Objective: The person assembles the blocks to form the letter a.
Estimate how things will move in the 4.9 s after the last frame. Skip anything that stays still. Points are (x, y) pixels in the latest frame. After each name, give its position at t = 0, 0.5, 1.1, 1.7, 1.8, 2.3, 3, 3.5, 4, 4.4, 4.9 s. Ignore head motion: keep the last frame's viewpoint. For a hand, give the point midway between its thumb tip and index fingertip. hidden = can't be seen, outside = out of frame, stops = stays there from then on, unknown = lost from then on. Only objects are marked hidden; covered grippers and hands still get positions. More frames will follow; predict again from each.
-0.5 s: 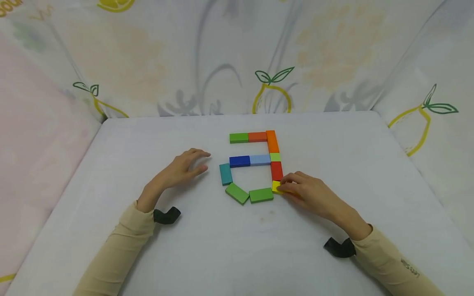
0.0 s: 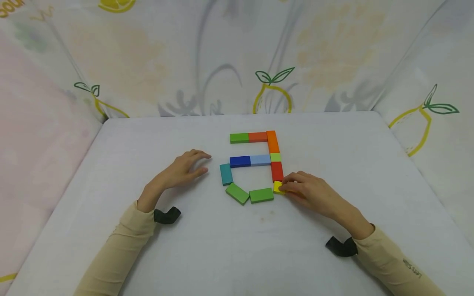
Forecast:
left hand: (205, 165) (247, 202) (255, 215) (256, 216) (255, 216) (256, 217) (255, 219) (254, 213) (231, 193) (235, 195) (229, 185)

